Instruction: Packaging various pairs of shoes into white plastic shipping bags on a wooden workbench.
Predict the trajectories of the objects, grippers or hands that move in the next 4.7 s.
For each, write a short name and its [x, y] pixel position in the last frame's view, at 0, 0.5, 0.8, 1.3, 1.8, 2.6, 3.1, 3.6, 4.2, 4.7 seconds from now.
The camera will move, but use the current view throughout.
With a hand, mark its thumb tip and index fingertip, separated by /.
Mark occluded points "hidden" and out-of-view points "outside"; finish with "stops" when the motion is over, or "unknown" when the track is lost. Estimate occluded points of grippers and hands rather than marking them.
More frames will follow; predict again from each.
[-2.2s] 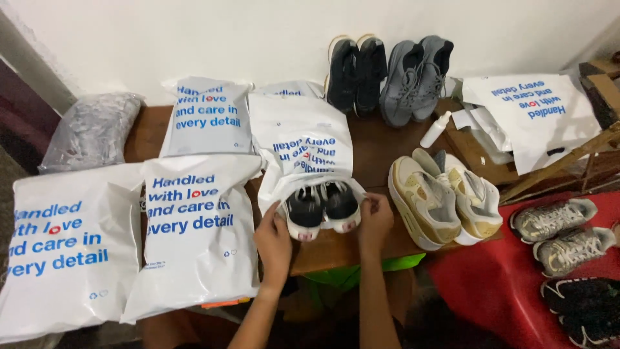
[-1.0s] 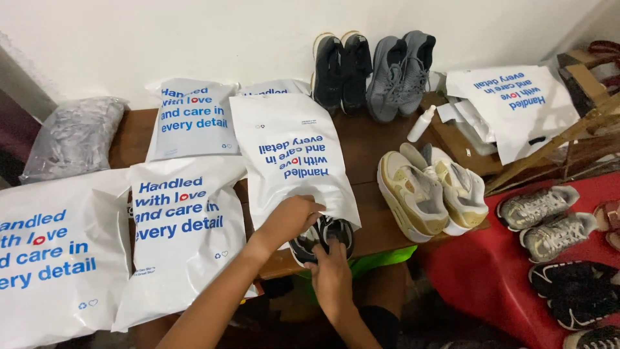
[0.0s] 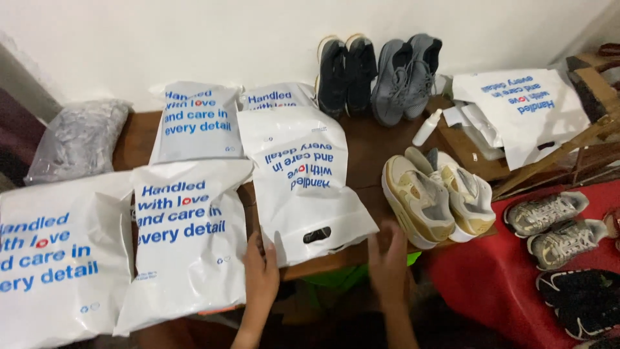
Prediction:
white printed plastic shipping bag: [304, 182] [306, 197] [312, 187] [315, 177] [314, 156] [317, 198] [319, 254] [312, 246] [313, 241] [322, 250]
pair of black and white sneakers with red heel logos: [333, 232] [325, 225] [321, 220] [309, 176] hidden hidden hidden hidden hidden hidden
left hand: [269, 245]/[260, 231] [265, 248]/[271, 233] [257, 216]/[262, 200] [245, 179]/[253, 162] [224, 125]/[236, 101] [232, 216]/[235, 197] unknown
right hand: [372, 237]/[377, 226] [366, 220]/[359, 220] [377, 195]/[373, 197] [392, 158]/[388, 167] [418, 102]/[412, 110] [423, 185]/[414, 181] [408, 318]/[419, 317] [335, 264]/[338, 247] [357, 277]/[358, 247] [403, 271]/[397, 259]

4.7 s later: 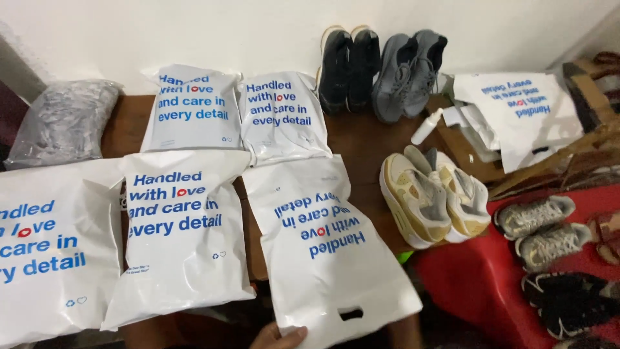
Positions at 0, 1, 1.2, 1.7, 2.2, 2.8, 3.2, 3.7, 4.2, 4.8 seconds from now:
white printed plastic shipping bag: [322, 247] [370, 232] [370, 216] [306, 202] [302, 202] [301, 201] [300, 198] [301, 196] [298, 198] [295, 200]
left hand: [307, 324]/[310, 318] [303, 227]/[308, 214] [301, 197]/[292, 180] [271, 211]/[269, 222] [259, 133]/[249, 139] [246, 133]/[241, 131] [246, 133]/[240, 132] [251, 130]/[249, 131] [250, 133]/[245, 134] [248, 131]/[242, 134]
right hand: [400, 272]/[394, 260] [402, 265]/[418, 252] [422, 219]/[421, 204] [337, 147]/[320, 153] [345, 128]/[339, 135] [341, 131]/[348, 134] [338, 133]/[342, 131] [339, 129]/[348, 107] [256, 135]/[246, 108] [252, 135]/[238, 109]

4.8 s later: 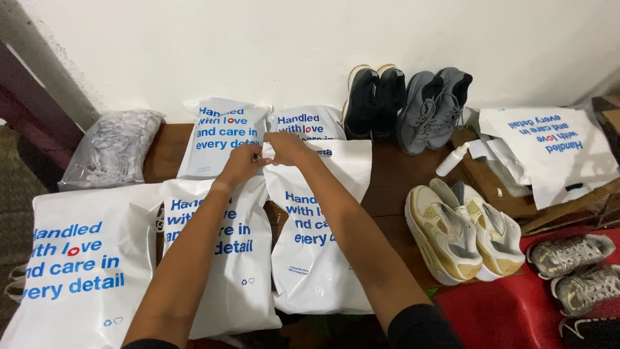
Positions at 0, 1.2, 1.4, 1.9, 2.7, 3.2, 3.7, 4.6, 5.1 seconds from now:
white printed plastic shipping bag: [315, 228] [321, 227] [321, 227] [320, 226] [327, 211] [334, 223] [333, 227] [326, 238] [328, 239]
left hand: [272, 160]/[266, 163] [268, 161]/[262, 164] [265, 163]/[260, 165] [278, 170]/[268, 167] [265, 145]/[262, 141] [257, 184]/[280, 168] [274, 178]/[282, 167] [274, 193]/[271, 194] [231, 248]/[224, 222]
right hand: [275, 164]/[263, 140] [361, 165]/[361, 146] [362, 161]/[365, 144] [358, 168]/[357, 176] [397, 160]/[401, 150] [411, 176]/[396, 165] [404, 194]/[400, 168] [348, 183]/[350, 183] [375, 182]/[370, 170]

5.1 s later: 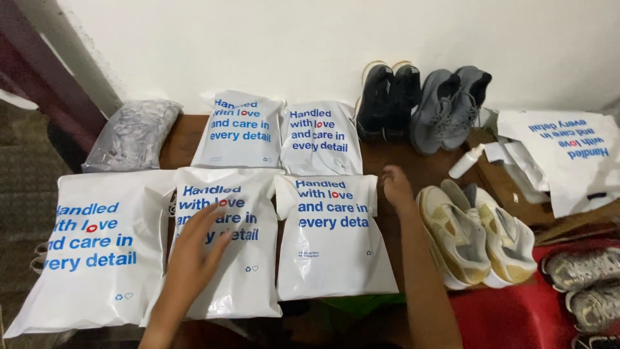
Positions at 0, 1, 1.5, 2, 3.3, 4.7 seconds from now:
small white spray bottle: [466, 162] [466, 162] [460, 156] [429, 134] [170, 118] [179, 112]
left hand: [234, 234]/[228, 209] [231, 321]/[206, 278] unknown
right hand: [381, 178]/[378, 166] [363, 118]/[371, 107] [453, 145]/[481, 149] [423, 132]/[434, 123] [387, 233]/[395, 220] [389, 230]/[390, 219]

